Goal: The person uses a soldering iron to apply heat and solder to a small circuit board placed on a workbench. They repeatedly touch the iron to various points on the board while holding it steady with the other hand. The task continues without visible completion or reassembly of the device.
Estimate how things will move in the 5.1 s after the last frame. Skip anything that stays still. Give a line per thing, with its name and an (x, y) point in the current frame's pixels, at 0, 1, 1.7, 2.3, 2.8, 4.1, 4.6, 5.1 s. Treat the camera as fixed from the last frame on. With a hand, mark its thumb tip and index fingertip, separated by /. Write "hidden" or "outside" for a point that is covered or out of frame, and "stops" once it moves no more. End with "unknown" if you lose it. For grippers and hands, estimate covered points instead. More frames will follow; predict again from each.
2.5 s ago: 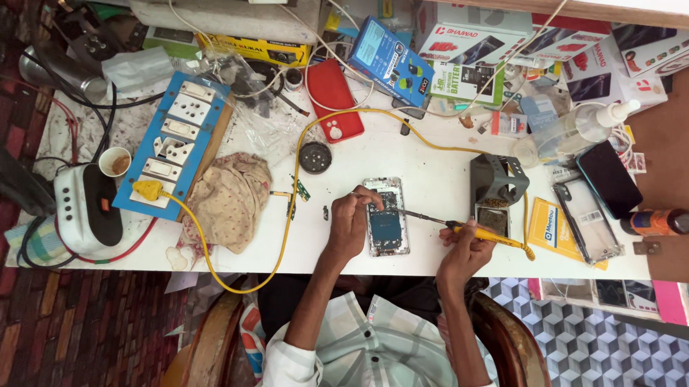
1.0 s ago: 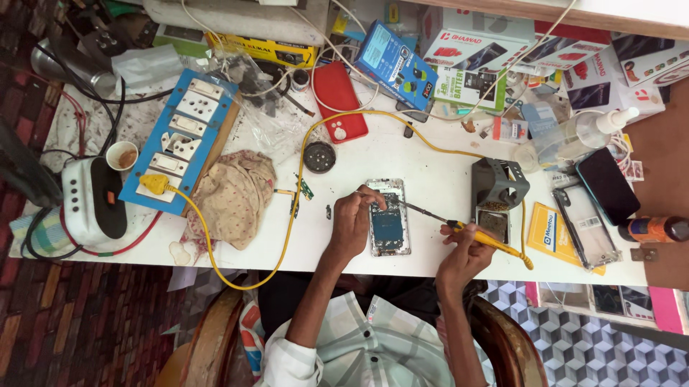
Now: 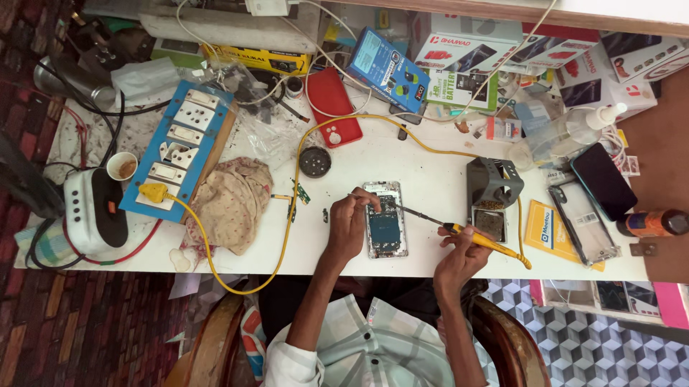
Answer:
right hand: (470, 228)/(469, 227) (468, 228)/(466, 226) (469, 232)/(467, 229) (469, 234)/(467, 231) (466, 237)/(465, 234) (459, 241)/(461, 237) (456, 235)/(457, 233) (459, 234)/(460, 230)

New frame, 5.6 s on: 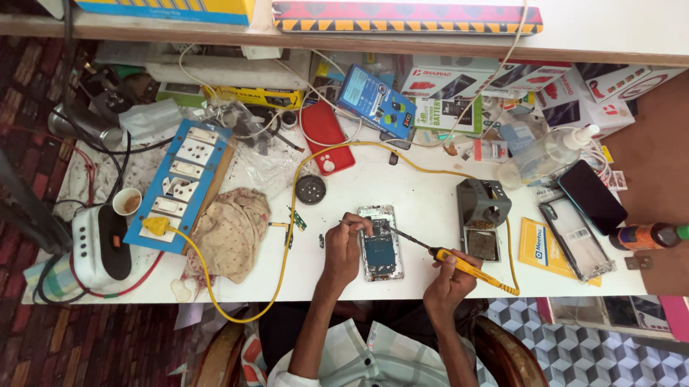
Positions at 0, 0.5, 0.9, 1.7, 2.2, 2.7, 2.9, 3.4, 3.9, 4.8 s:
left hand: (355, 223)/(365, 229) (358, 221)/(362, 231) (355, 219)/(364, 227) (356, 220)/(368, 228) (359, 225)/(375, 218) (357, 217)/(373, 212) (358, 216)/(374, 211) (342, 208)/(359, 212) (346, 212)/(359, 217) (355, 212)/(368, 214)

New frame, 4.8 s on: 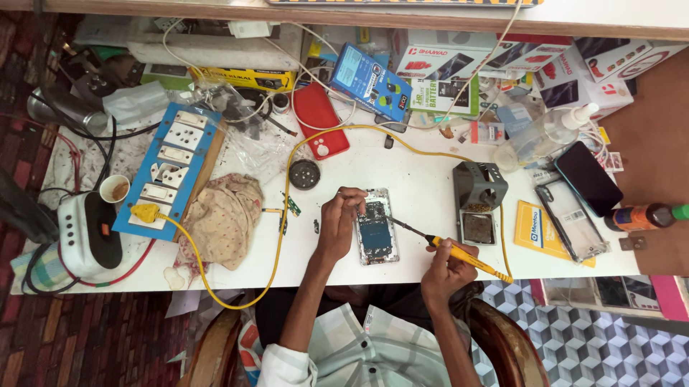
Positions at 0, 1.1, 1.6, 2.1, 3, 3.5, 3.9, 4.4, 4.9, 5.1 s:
left hand: (351, 196)/(364, 198) (353, 196)/(370, 194) (380, 238)/(340, 198) (358, 204)/(353, 197) (348, 189)/(358, 195) (348, 199)/(366, 204) (341, 194)/(360, 202) (353, 199)/(369, 206) (351, 199)/(361, 213) (353, 199)/(361, 213)
right hand: (447, 240)/(447, 242) (454, 243)/(453, 243) (464, 245)/(461, 246) (455, 242)/(453, 242) (449, 239)/(447, 239) stops

